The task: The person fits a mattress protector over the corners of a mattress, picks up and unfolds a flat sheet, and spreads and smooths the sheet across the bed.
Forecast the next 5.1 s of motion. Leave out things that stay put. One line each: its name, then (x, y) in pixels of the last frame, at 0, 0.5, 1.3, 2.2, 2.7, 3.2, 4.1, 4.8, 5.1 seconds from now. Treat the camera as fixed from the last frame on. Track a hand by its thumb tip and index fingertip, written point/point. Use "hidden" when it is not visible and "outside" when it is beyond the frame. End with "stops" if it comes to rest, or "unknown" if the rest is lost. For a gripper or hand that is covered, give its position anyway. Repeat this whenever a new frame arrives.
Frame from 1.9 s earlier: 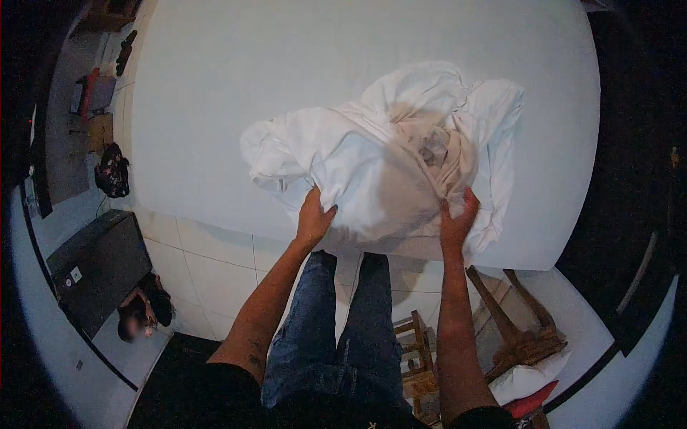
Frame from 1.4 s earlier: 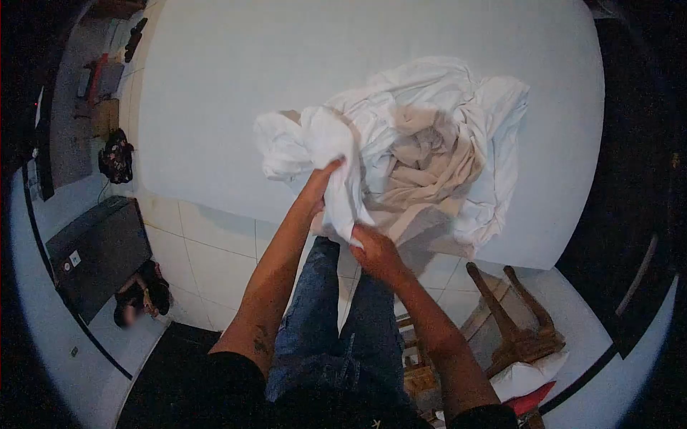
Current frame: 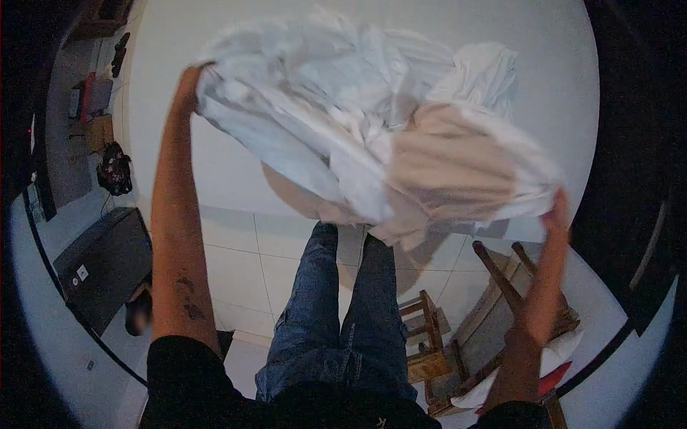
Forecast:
white flat bed sheet: (370, 123) (384, 105) (380, 187) hidden hidden (340, 30) (323, 8) (325, 40) (328, 61)
left hand: (214, 75)/(215, 68) (336, 143)/(298, 141) (185, 181)/(206, 167) unknown
right hand: (555, 183)/(545, 177) (522, 161)/(510, 158) (488, 299)/(478, 285) unknown

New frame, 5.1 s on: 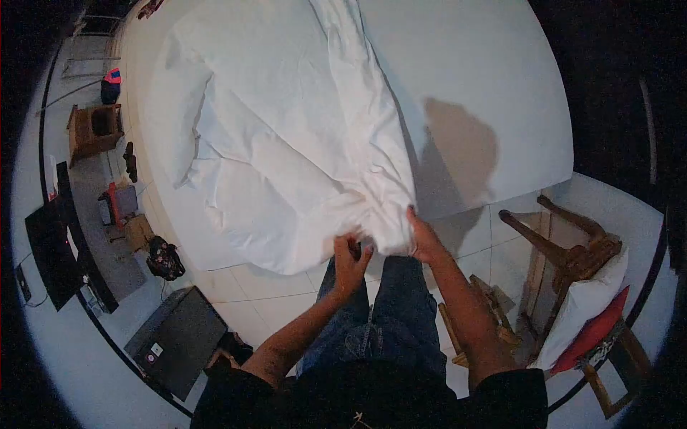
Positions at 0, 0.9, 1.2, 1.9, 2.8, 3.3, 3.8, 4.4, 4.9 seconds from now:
white flat bed sheet: (290, 134) (271, 123) (278, 128) (299, 150) (297, 161) (298, 161) (179, 66) (289, 88) (340, 105)
left hand: (367, 249)/(352, 229) (301, 191)/(313, 191) (340, 204)/(349, 201) (343, 251)/(339, 246) (365, 262)/(372, 255) (280, 187)/(280, 191) (45, 170)/(46, 159) (133, 239)/(141, 240) (222, 172)/(211, 160)
right hand: (411, 206)/(390, 213) (349, 212)/(352, 196) (372, 270)/(372, 247) (367, 302)/(356, 303) (378, 303)/(376, 288) (553, 287)/(547, 276) unknown

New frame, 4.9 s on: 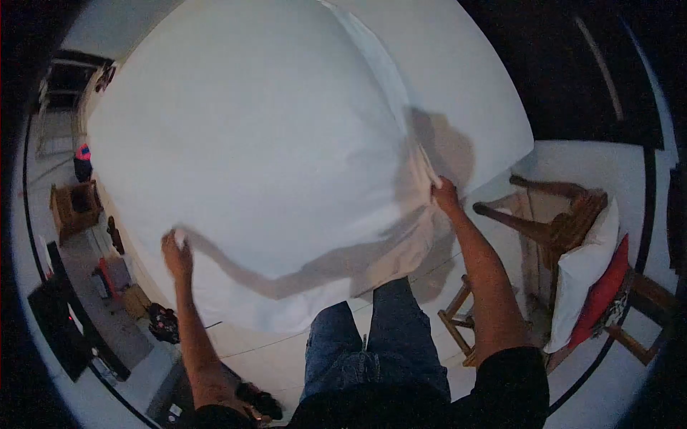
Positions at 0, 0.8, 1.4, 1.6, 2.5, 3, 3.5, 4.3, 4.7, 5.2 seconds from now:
white flat bed sheet: (268, 156) (336, 122) (338, 168) (350, 157) (377, 158) (372, 159) (348, 149) (320, 147) (282, 174) (237, 204)
left hand: (185, 239)/(173, 230) (366, 85)/(362, 85) (365, 115)/(373, 109) (374, 100)/(375, 97) (395, 112)/(380, 107) (368, 113)/(366, 119) (402, 181)/(400, 178) (375, 194)/(372, 179) (247, 290)/(236, 294) (215, 292)/(225, 286)
right hand: (431, 185)/(433, 181) (431, 207)/(434, 209) (414, 232)/(414, 227) (427, 223)/(426, 220) (460, 211)/(464, 209) (463, 210)/(467, 208) (451, 202)/(442, 211) (436, 219)/(443, 218) (454, 139)/(465, 131) (289, 295)/(292, 293)

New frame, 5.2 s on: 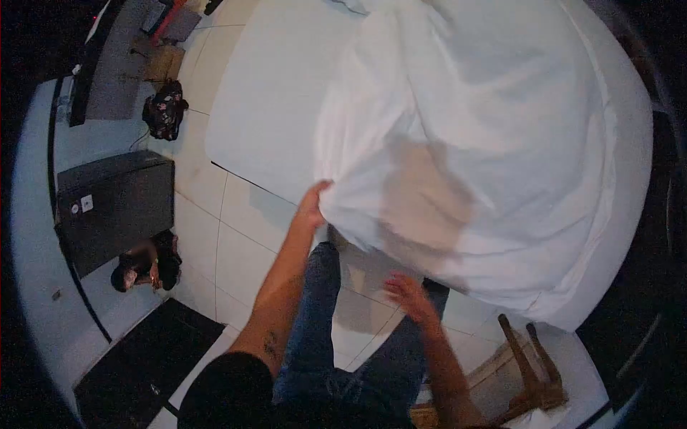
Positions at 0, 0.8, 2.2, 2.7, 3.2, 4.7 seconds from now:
white flat bed sheet: (472, 156) (347, 89) (408, 27) outside outside outside
left hand: (325, 176)/(333, 180) (217, 87)/(239, 88) outside unknown
right hand: (412, 274)/(403, 268) (432, 315)/(427, 300) (298, 58)/(312, 58) (183, 70)/(190, 78) (216, 3)/(224, 8) unknown

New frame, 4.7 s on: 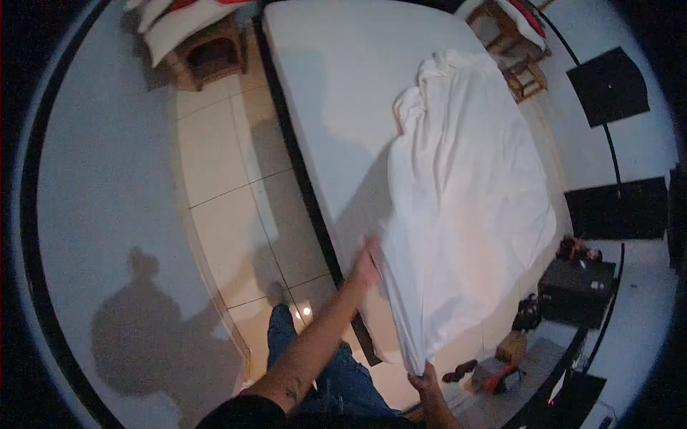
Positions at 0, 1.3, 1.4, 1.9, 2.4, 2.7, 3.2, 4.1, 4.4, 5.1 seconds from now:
white flat bed sheet: (467, 198) (425, 107) (417, 110) (412, 100) (400, 78) (394, 85) (382, 73) (384, 82) (373, 78) (364, 104)
left hand: (370, 239)/(381, 238) (330, 100)/(329, 105) (337, 97)/(339, 110) (314, 92)/(315, 90) (321, 59)/(319, 69) (311, 60)/(309, 70) (296, 60)/(298, 66) (279, 75)/(280, 81) (278, 58)/(279, 58) (273, 62)/(271, 63)
right hand: (416, 364)/(412, 356) (353, 116)/(343, 114) (344, 114)/(333, 115) (319, 99)/(320, 103) (308, 79)/(310, 83) (304, 82)/(307, 83) (302, 80)/(304, 81) (286, 83)/(291, 90) (273, 72)/(282, 79) (249, 89)/(258, 92)

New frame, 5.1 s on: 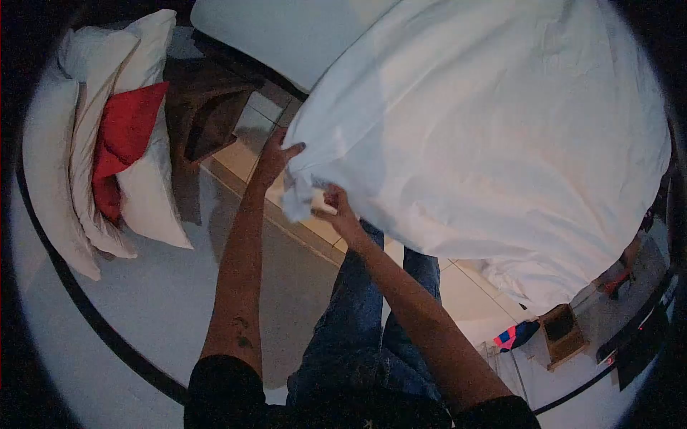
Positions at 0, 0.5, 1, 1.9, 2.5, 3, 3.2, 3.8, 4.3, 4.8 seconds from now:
white flat bed sheet: (494, 134) (498, 126) (492, 112) (511, 124) (542, 180) (561, 245) (565, 249) (591, 307) (578, 292) (571, 211)
left hand: (301, 143)/(295, 133) (294, 143)/(296, 137) (300, 132)/(306, 131) (330, 91)/(315, 78) (404, 132)/(405, 110) (502, 243)/(510, 228) (490, 233)/(500, 215) (542, 333)/(553, 325) (524, 337)/(528, 332) (541, 318)/(550, 310)
right hand: (317, 210)/(324, 188) (351, 169)/(348, 165) (310, 181)/(317, 177) (388, 184)/(389, 185) (477, 307)/(475, 307) (522, 328)/(524, 318) (529, 340)/(532, 328) (561, 332)/(564, 324) (543, 349)/(543, 341) (526, 321)/(528, 318)

